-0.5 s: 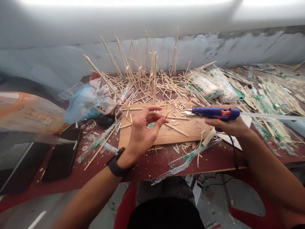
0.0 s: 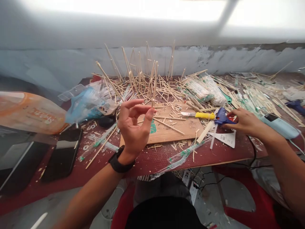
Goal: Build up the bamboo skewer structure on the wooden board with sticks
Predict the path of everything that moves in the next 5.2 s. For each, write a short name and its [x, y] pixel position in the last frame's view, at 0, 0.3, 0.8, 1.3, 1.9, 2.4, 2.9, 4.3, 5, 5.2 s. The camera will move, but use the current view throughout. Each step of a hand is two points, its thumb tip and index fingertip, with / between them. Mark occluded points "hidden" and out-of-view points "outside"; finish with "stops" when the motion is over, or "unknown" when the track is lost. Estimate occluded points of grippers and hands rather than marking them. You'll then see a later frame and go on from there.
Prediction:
V-shaped bamboo skewer frame: [169, 122] [169, 122] [167, 124] [172, 115] [181, 105] [182, 106] [181, 107] [179, 108] stops
short bamboo stick piece: [155, 111] [155, 112] [149, 111] [154, 113] hidden hidden hidden hidden hidden hidden
left hand: [154, 110]/[146, 103] [153, 110]/[143, 102] [147, 107]/[135, 102] [153, 110]/[142, 103] [166, 122]/[166, 111] [167, 121]/[168, 114] [167, 122]/[167, 115] [167, 123]/[169, 118] stops
right hand: [219, 123]/[227, 120] [211, 115]/[214, 117] [162, 115]/[166, 121] [175, 110]/[171, 103] [184, 105]/[184, 100] [180, 110]/[182, 107] [179, 112]/[181, 108] [179, 115]/[180, 111] stops

